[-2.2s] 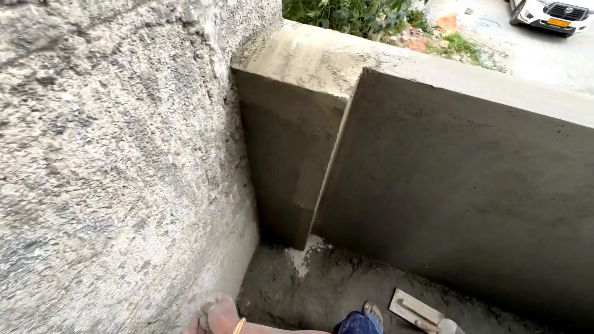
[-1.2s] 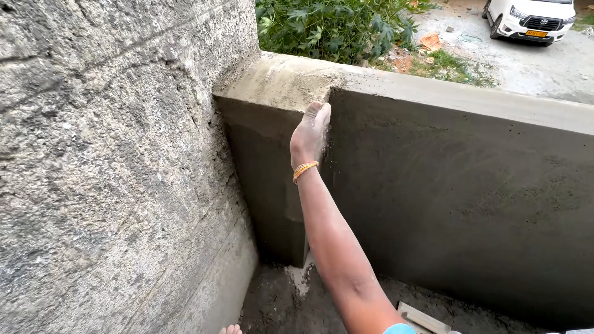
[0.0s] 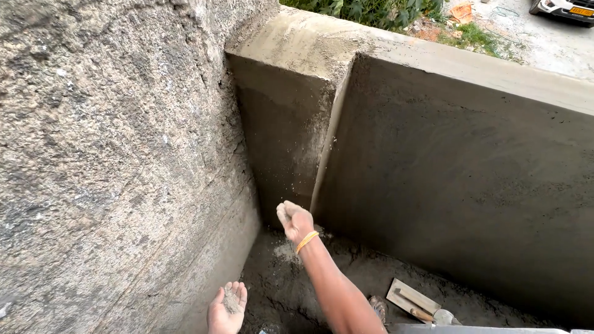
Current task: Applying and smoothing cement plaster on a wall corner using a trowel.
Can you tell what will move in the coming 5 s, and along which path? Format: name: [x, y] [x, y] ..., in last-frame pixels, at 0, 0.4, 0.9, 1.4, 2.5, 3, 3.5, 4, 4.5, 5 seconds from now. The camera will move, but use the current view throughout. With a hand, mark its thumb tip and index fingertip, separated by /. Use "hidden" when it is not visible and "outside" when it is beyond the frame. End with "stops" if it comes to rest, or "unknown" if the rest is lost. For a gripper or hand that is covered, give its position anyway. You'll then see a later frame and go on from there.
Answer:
left hand: [220, 287]/[231, 283] [250, 255]/[258, 261] [237, 260]/[243, 264] [259, 257]/[272, 259] [226, 273]/[244, 274] [219, 268]/[237, 268] [221, 266]/[238, 267] [211, 275]/[228, 277] [228, 254]/[245, 253] [228, 252]/[238, 250]
right hand: [289, 201]/[285, 196] [270, 264]/[261, 272] [294, 208]/[291, 204] [274, 260]/[264, 263] [302, 211]/[302, 216] [301, 215]/[302, 215] [310, 199]/[309, 197] [390, 188]/[389, 178] [296, 225]/[292, 222] [335, 201]/[327, 197]

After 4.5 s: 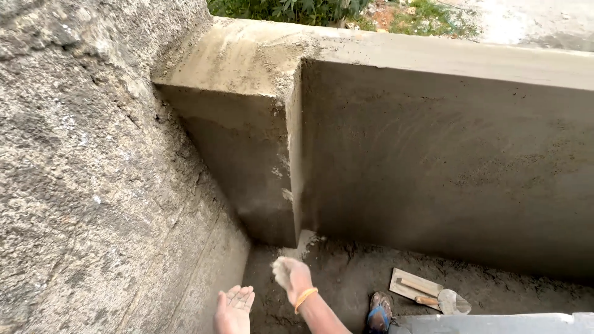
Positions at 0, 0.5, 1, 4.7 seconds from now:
left hand: [219, 292]/[239, 287] [219, 290]/[231, 285] [212, 295]/[199, 290] outside
right hand: [289, 250]/[285, 248] [328, 221]/[319, 217] [317, 135]/[332, 108] [355, 325]/[356, 323]

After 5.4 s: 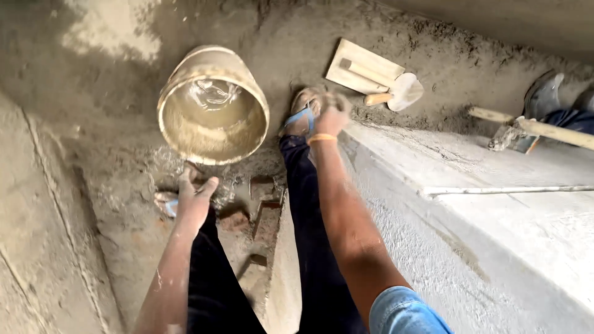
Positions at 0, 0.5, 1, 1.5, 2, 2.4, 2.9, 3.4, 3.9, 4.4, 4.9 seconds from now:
metal trowel with wooden handle: [401, 93] [426, 94] [279, 125] [159, 259] [150, 308] [109, 288] [133, 264] [144, 244] outside outside [155, 301]
cement-stained plastic bucket: [213, 109] [226, 130] [198, 158] [144, 252] [151, 256] [121, 271] [144, 261] [128, 274] [119, 274] [130, 276] [142, 281]
left hand: [217, 182]/[197, 170] [202, 165]/[193, 172] [180, 199]/[177, 192] [138, 302]/[138, 293] [135, 301]/[131, 289] [115, 317]/[119, 302] [133, 298]/[130, 290] [127, 314]/[125, 300] [125, 315]/[137, 300] [128, 314]/[133, 298] [125, 325]/[125, 303]
right hand: [320, 93]/[323, 88] [400, 101]/[390, 104] [297, 204]/[301, 194] [190, 239]/[180, 223] [168, 289]/[189, 269] [141, 265]/[154, 244] [180, 254]/[195, 245] [178, 230]/[186, 218] outside/[53, 325] outside/[126, 325] [184, 274]/[203, 261]

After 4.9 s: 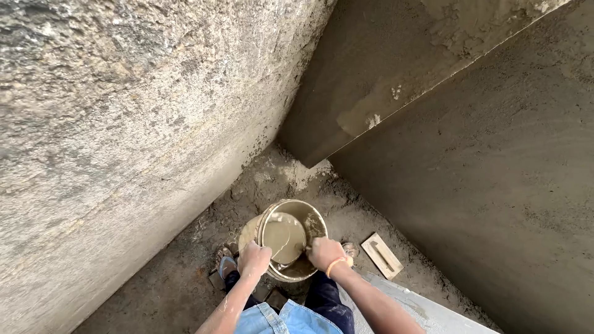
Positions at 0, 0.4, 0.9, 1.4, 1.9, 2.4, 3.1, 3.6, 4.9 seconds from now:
metal trowel with wooden handle: [299, 246] [371, 82] [273, 232] [339, 137] [297, 224] [308, 202] [293, 245] [310, 174] [344, 168]
cement-stained plastic bucket: [288, 240] [265, 226] [265, 236] [275, 222] [280, 231] [279, 230] [287, 236] [270, 232] [276, 214]
left hand: [263, 252]/[256, 249] [248, 245]/[244, 248] [242, 249]/[236, 247] [256, 239]/[241, 226] [260, 244]/[254, 245] [262, 244]/[256, 247] [267, 248]/[258, 246] [257, 251]/[255, 253] [258, 230]/[251, 231]
right hand: [309, 249]/[316, 251] [397, 140]/[396, 147] [298, 240]/[300, 240] [364, 187]/[363, 192] [320, 237]/[324, 238] [333, 232]/[335, 233] [306, 244]/[307, 248] [325, 206]/[329, 207] [368, 202]/[372, 198]

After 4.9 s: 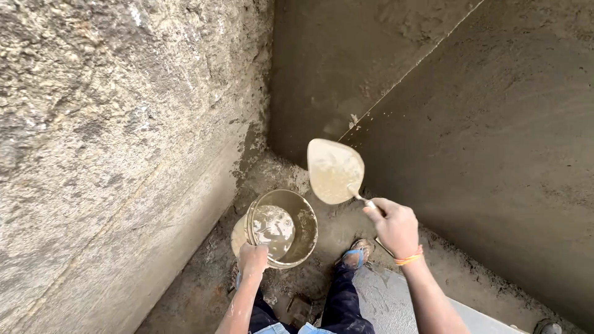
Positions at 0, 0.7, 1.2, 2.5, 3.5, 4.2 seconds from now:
metal trowel with wooden handle: [337, 173] [327, 227] [340, 211] [367, 165] [318, 243] [414, 129]
cement-stained plastic bucket: [279, 228] [313, 239] [307, 226] [289, 233] [310, 247] [286, 236]
left hand: [262, 248]/[257, 250] [292, 248]/[285, 248] [288, 237]/[278, 239] [273, 248]/[263, 248] [289, 257]/[277, 249] [268, 250]/[265, 254]
right hand: [369, 207]/[372, 201] [357, 242]/[361, 241] [364, 228]/[369, 230] [410, 196]/[410, 192] [350, 266]/[353, 262] [475, 174]/[480, 162]

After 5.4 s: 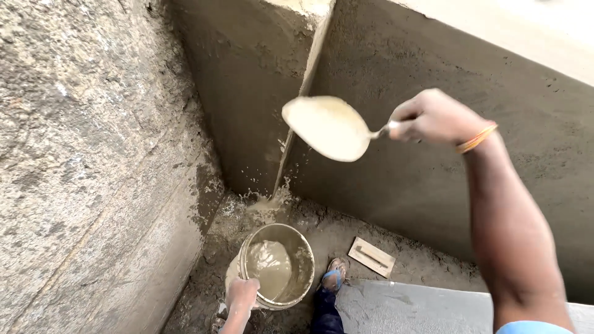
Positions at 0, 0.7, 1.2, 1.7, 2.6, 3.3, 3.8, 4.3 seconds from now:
metal trowel with wooden handle: [330, 128] [277, 250] [281, 259] [288, 209] [284, 245] [282, 235] [296, 270] [307, 234]
cement-stained plastic bucket: [275, 266] [261, 268] [277, 261] [264, 257] [279, 258] [267, 254] [288, 263] [277, 255]
left hand: [257, 282]/[251, 285] [241, 290]/[234, 294] [257, 279]/[246, 277] [255, 277]/[252, 283] [262, 274]/[258, 275] [254, 269]/[247, 273] [273, 275]/[264, 276] [264, 271]/[257, 273]
right hand: [393, 141]/[394, 143] [306, 261]/[307, 255] [307, 270]/[311, 271] [320, 219]/[319, 219] [315, 241]/[314, 244] [305, 246]/[307, 247] [304, 271]/[306, 273] [314, 266]/[314, 260]

